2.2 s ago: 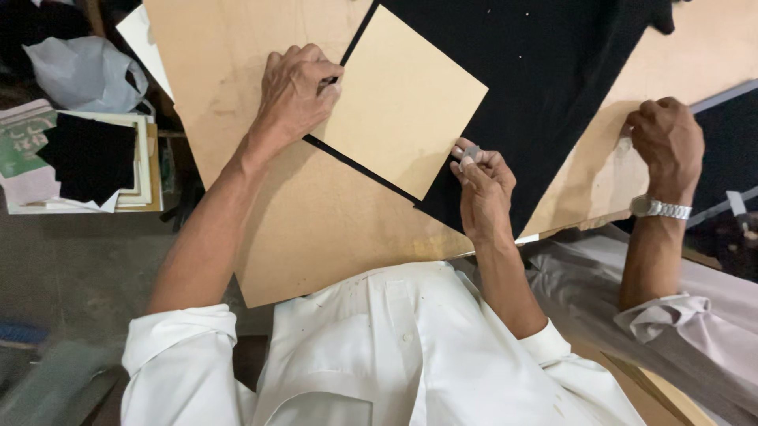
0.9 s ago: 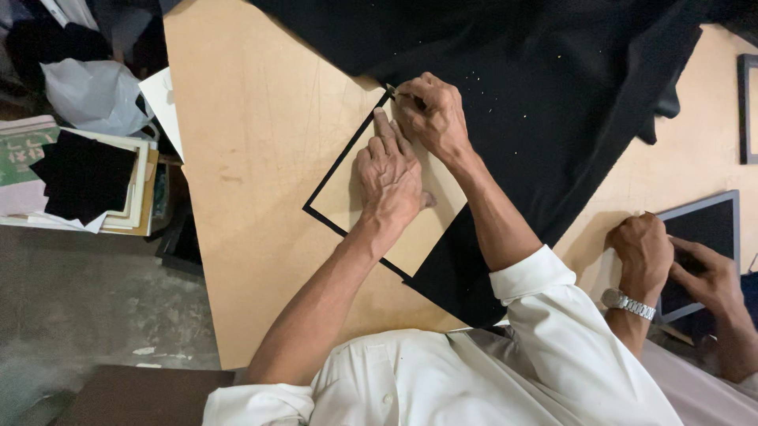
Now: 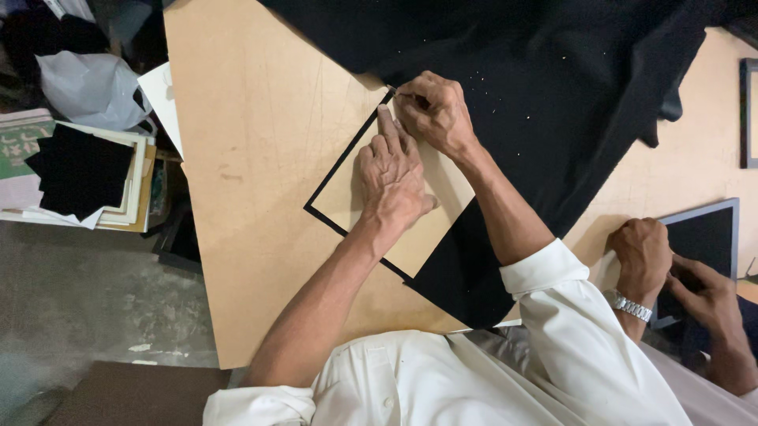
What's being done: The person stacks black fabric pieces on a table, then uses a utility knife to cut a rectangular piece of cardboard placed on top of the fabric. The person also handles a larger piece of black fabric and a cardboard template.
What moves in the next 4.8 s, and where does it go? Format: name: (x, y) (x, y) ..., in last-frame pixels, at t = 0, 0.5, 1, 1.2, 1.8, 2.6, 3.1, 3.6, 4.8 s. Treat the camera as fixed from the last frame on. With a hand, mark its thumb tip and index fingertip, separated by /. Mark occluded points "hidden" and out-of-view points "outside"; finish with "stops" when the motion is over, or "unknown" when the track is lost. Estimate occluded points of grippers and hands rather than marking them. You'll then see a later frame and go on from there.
square tan cardboard template: (417, 231) (417, 231) (417, 231) (417, 231) (417, 231) (417, 231) (417, 231) (417, 231) (406, 193)
small metal cutting blade: (392, 91) (390, 93) (428, 127) (459, 156) (487, 178) (486, 185) (485, 186) (424, 264) (559, 178)
left hand: (430, 204)/(398, 124) (436, 208)/(399, 128) (436, 209)/(394, 125) (436, 210)/(393, 124) (439, 209)/(398, 120) (422, 243)/(456, 179) (393, 263)/(458, 178) (392, 261)/(456, 178) (390, 253)/(451, 169)
right hand: (403, 100)/(400, 93) (409, 103)/(403, 96) (450, 137)/(444, 138) (477, 165)/(472, 165) (503, 187)/(499, 190) (487, 189)/(483, 187) (484, 192)/(482, 192) (423, 273)/(420, 281) (556, 173)/(557, 173)

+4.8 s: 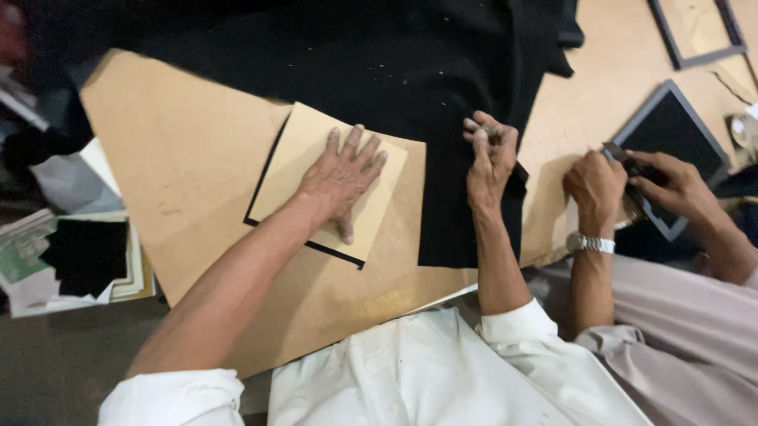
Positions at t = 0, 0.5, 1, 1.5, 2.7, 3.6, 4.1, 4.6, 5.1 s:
square tan cardboard template: (326, 180) (324, 189) (324, 189) (324, 189) (324, 189) (324, 189) (324, 189) (324, 189) (334, 208)
small metal cutting blade: (488, 133) (362, 163) (345, 149) (357, 100) (337, 99) (310, 97) (398, 123) (304, 213) hidden
large black fabric sheet: (403, 65) (398, 49) (393, 44) (384, 37) (402, 45) (402, 45) (395, 45) (395, 64) (395, 64)
square black fabric piece: (263, 195) (262, 168) stops
left hand: (346, 246)/(384, 153) (303, 83)/(288, 64) (303, 67)/(291, 64) (305, 63)/(282, 50) (301, 89)/(319, 76) (309, 132)/(317, 73) (309, 107)/(289, 50) (305, 211)/(314, 213) (323, 242)/(300, 237)
right hand: (484, 128)/(485, 128) (363, 164)/(361, 161) (346, 153)/(342, 148) (360, 107)/(361, 106) (342, 107)/(339, 100) (327, 107)/(321, 103) (402, 133)/(402, 129) (346, 199)/(335, 185) (358, 177)/(367, 144)

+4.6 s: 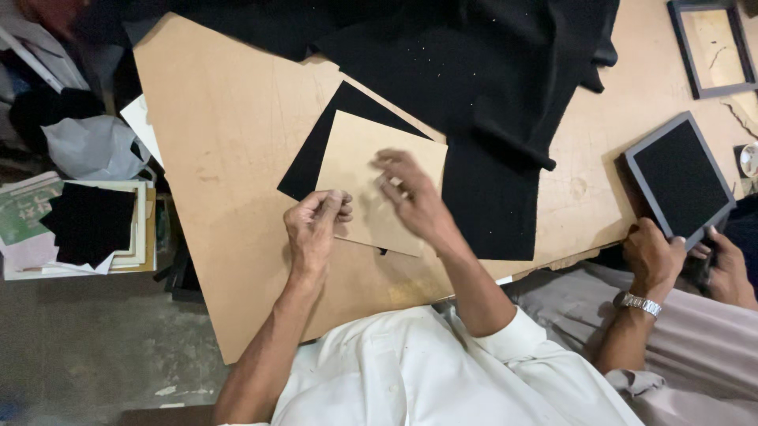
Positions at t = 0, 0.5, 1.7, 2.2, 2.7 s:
square tan cardboard template: (377, 180) (367, 193) hidden hidden (365, 214)
square black fabric piece: (320, 142) (320, 142) outside hidden hidden
left hand: (338, 194)/(346, 197) (352, 226)/(327, 221) unknown
right hand: (381, 186)/(372, 171) (390, 167)/(402, 135) outside unknown

